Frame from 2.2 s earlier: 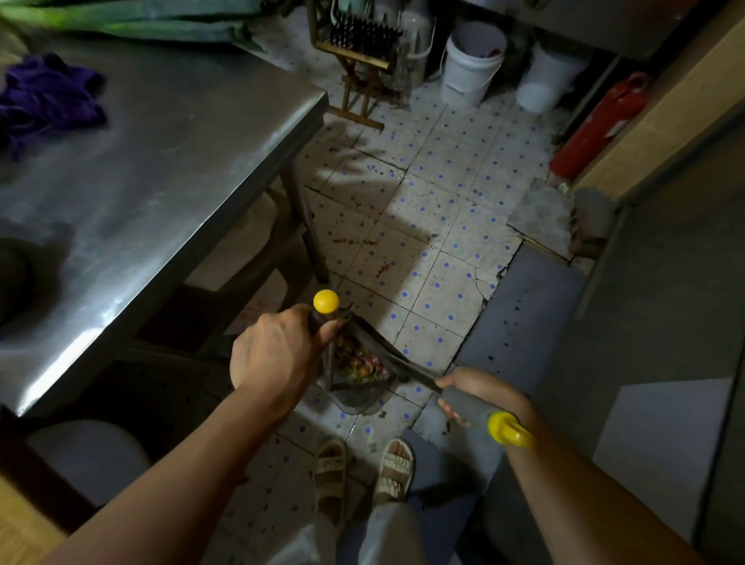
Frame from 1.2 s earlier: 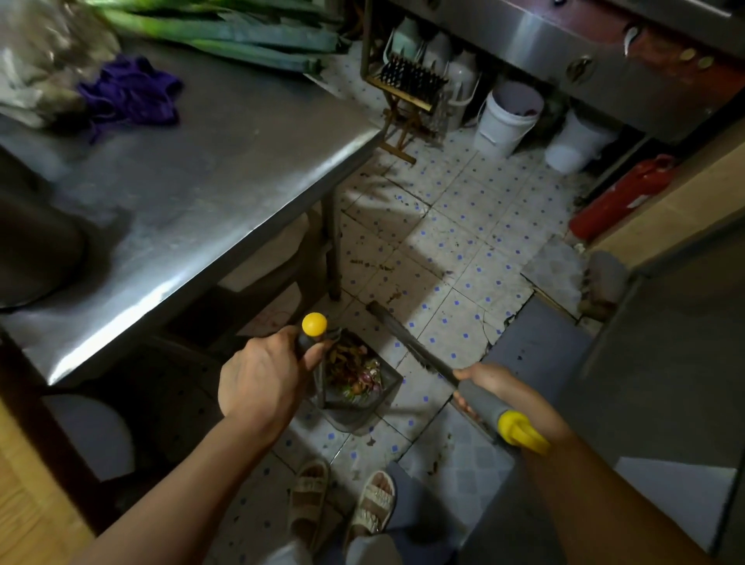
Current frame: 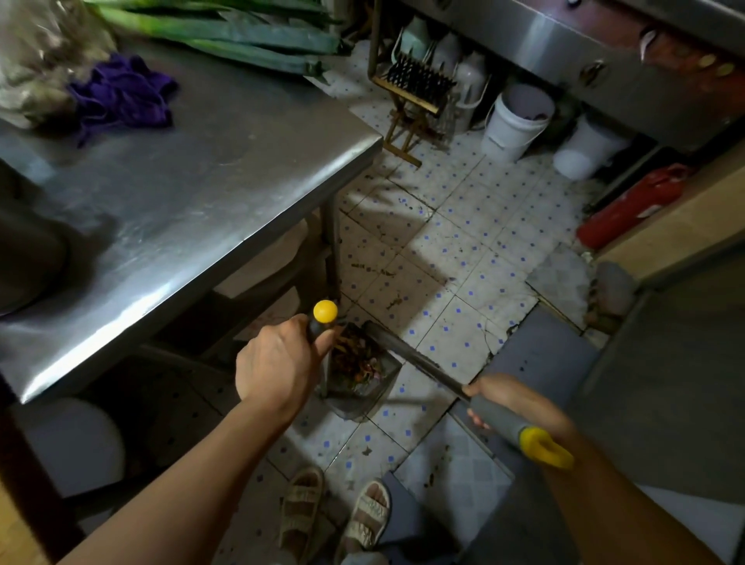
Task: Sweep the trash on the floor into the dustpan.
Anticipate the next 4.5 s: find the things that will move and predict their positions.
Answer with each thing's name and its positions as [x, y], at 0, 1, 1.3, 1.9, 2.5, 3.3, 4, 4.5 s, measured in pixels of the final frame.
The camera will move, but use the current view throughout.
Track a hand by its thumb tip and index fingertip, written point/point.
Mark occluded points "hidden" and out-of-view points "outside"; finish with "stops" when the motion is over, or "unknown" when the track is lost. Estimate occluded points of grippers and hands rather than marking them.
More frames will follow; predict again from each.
grey broom with yellow hanging loop: [452, 386] [466, 332] [496, 337] [473, 323] [469, 351] [504, 427] [450, 472] [432, 471]
long-handled grey dustpan with yellow knob: [355, 368] [423, 305] [440, 310] [430, 292] [432, 309] [435, 402] [337, 468] [317, 489]
left hand: [333, 321]/[310, 325] [410, 257]/[387, 268] [420, 257]/[398, 268] [415, 246]/[390, 254] [409, 268]/[390, 277] [389, 362]/[362, 365] [300, 424]/[284, 404] [273, 443]/[254, 430]
right hand: [467, 391]/[474, 414] [479, 341]/[481, 350] [507, 340]/[519, 357] [482, 334]/[486, 348] [480, 364]/[484, 374] [519, 446]/[528, 473] [471, 479]/[463, 506] [450, 473]/[446, 495]

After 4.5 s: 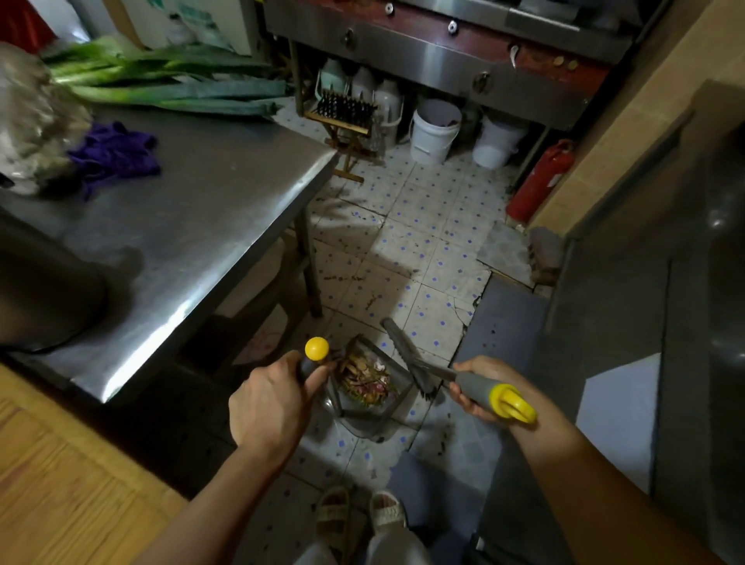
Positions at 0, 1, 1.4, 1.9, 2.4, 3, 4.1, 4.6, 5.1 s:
grey broom with yellow hanging loop: [440, 373] [407, 405] [359, 493] outside outside outside hidden hidden hidden
long-handled grey dustpan with yellow knob: [365, 384] [375, 476] outside outside outside outside hidden hidden hidden
left hand: [327, 357]/[308, 362] [321, 479]/[301, 482] outside outside outside unknown
right hand: [453, 371]/[454, 383] [416, 395]/[417, 406] [366, 482]/[367, 488] outside outside outside unknown

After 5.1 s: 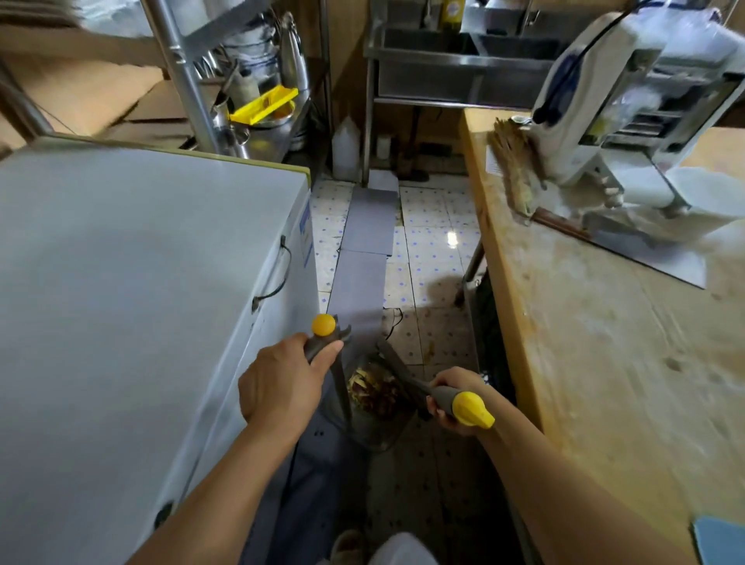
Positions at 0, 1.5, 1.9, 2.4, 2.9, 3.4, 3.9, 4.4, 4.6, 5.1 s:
grey broom with yellow hanging loop: [424, 388] [418, 136] [420, 115] [442, 95] [457, 87] [473, 88] [491, 87] [488, 71] stops
long-handled grey dustpan with yellow knob: [372, 396] [398, 114] [403, 87] [426, 66] [444, 52] [464, 47] [484, 48] [491, 39] [492, 34] [504, 36]
left hand: [338, 333]/[315, 353] [383, 89]/[369, 103] [394, 65]/[381, 77] [419, 48]/[408, 57] [445, 42]/[433, 46] [472, 36]/[461, 38] [494, 35]/[485, 38] [504, 28]/[503, 32] [504, 25]/[505, 27] [509, 36]/[512, 23]
right hand: [433, 388]/[430, 390] [423, 137]/[424, 133] [424, 115]/[423, 114] [442, 93]/[440, 99] [458, 90]/[458, 85] [474, 87]/[473, 89] [490, 86]/[491, 90] [485, 75]/[483, 68] stops

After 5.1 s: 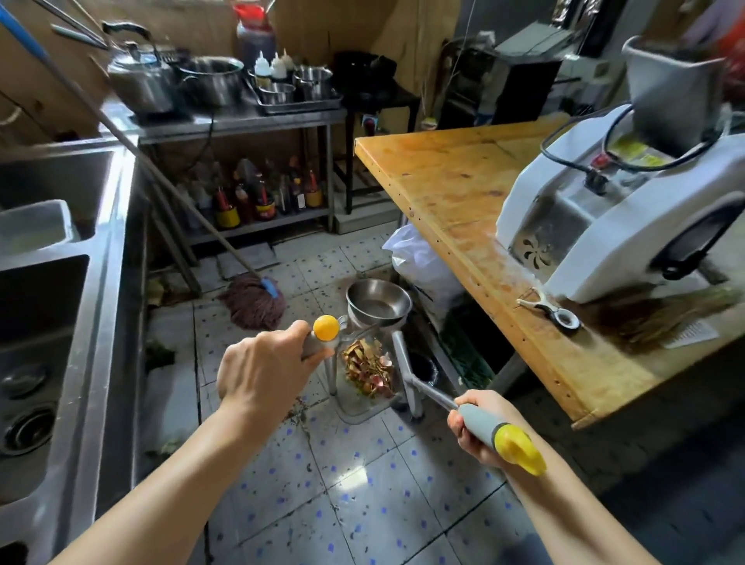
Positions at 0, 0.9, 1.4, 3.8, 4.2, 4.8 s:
grey broom with yellow hanging loop: [438, 396] [474, 404] [467, 403] hidden [387, 301] [384, 300]
long-handled grey dustpan with yellow knob: [364, 373] [408, 347] [404, 349] [358, 258] [337, 223] [335, 228]
left hand: [324, 365]/[287, 359] [379, 325]/[348, 319] [389, 321]/[355, 313] [370, 210]/[354, 211] [360, 185]/[345, 184] [361, 189]/[351, 186]
right hand: [452, 403]/[454, 409] [488, 414]/[490, 418] [482, 410]/[481, 414] unknown

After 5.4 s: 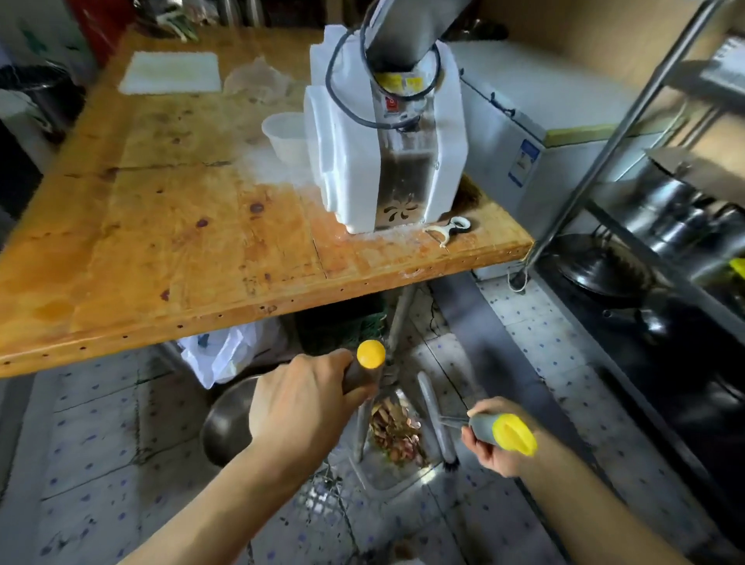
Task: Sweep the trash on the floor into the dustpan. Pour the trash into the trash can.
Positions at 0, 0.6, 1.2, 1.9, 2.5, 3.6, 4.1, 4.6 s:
grey broom with yellow hanging loop: [458, 422] [457, 479] [401, 474] [367, 453] [354, 444] [362, 451] stops
long-handled grey dustpan with yellow knob: [393, 437] [402, 483] [369, 496] [347, 503] [347, 501] [370, 487] stops
left hand: [381, 376]/[346, 370] [410, 439]/[378, 435] [350, 459]/[325, 440] [334, 448]/[318, 430] [315, 435]/[305, 421] [304, 429]/[300, 400] [327, 352]/[314, 342] [392, 338]/[371, 336]
right hand: [465, 414]/[473, 418] [452, 479]/[457, 483] [398, 466]/[391, 467] [366, 451]/[362, 450] [356, 432]/[350, 447] [385, 387]/[389, 396] [372, 374]/[379, 381] [394, 352]/[398, 356]

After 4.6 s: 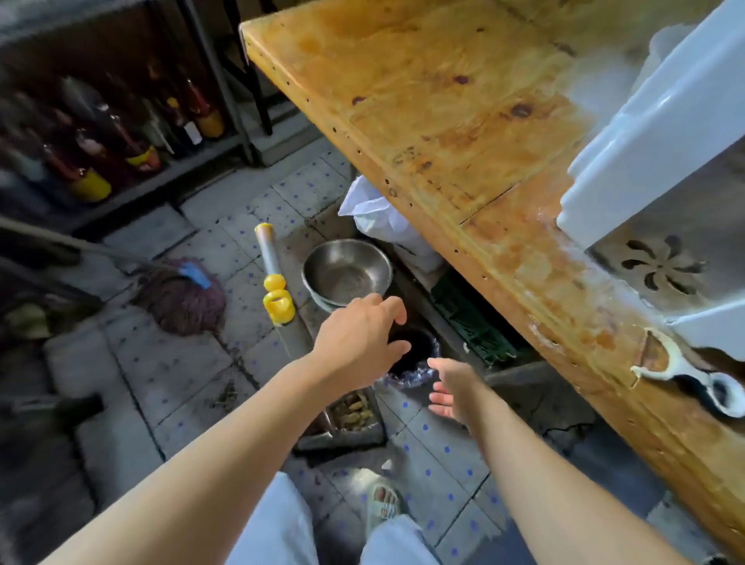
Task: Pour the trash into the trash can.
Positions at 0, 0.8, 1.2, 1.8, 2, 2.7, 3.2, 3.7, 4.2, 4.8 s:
small black trash can with plastic liner: [414, 354] [414, 354] [414, 354] [404, 363] [406, 376] [413, 413] [418, 456] stops
left hand: [411, 334]/[404, 309] [387, 412]/[380, 404] [398, 411]/[391, 406] [391, 413]/[386, 409] [392, 417]/[387, 414] [395, 435]/[389, 430] [373, 440]/[364, 434] [346, 430]/[331, 422] [292, 378]/[279, 370] [249, 323]/[249, 294]
right hand: [427, 360]/[432, 371] [427, 408]/[431, 415] [418, 394]/[422, 399] [412, 380]/[417, 382] [415, 394]/[417, 395] [425, 423]/[428, 427] [401, 424]/[405, 432] [381, 402]/[381, 411] [341, 379]/[350, 387] [303, 345]/[303, 359]

